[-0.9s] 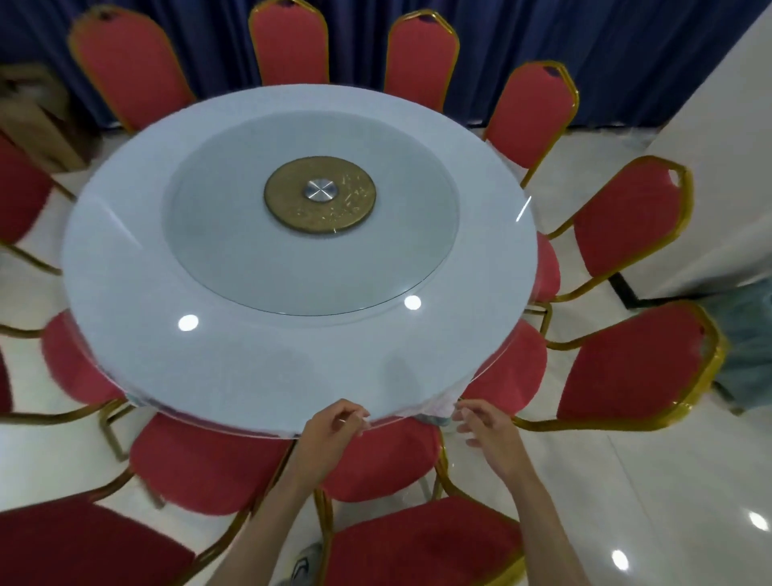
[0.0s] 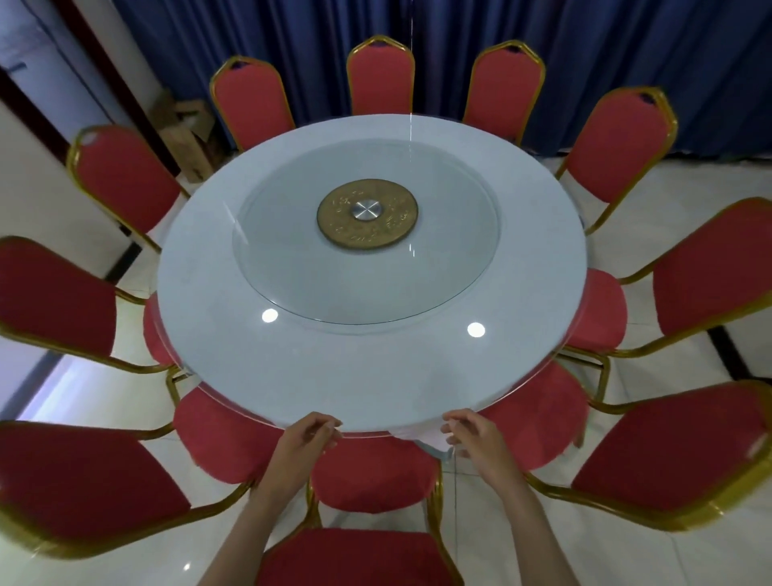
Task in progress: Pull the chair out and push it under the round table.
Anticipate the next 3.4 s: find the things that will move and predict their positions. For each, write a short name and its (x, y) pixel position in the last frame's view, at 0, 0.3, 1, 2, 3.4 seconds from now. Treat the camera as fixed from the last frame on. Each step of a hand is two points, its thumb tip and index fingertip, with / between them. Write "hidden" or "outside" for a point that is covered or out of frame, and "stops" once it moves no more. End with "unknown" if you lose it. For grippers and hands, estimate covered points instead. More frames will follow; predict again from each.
red padded chair with gold frame: (627, 453) (627, 453) (627, 453) (627, 453) (625, 425)
left hand: (329, 426)/(340, 427) (345, 417)/(355, 419) (436, 427)/(444, 433) (680, 424)/(690, 429) (768, 471)/(735, 481)
right hand: (452, 422)/(443, 419) (449, 428)/(440, 425) (532, 463)/(522, 458) outside outside

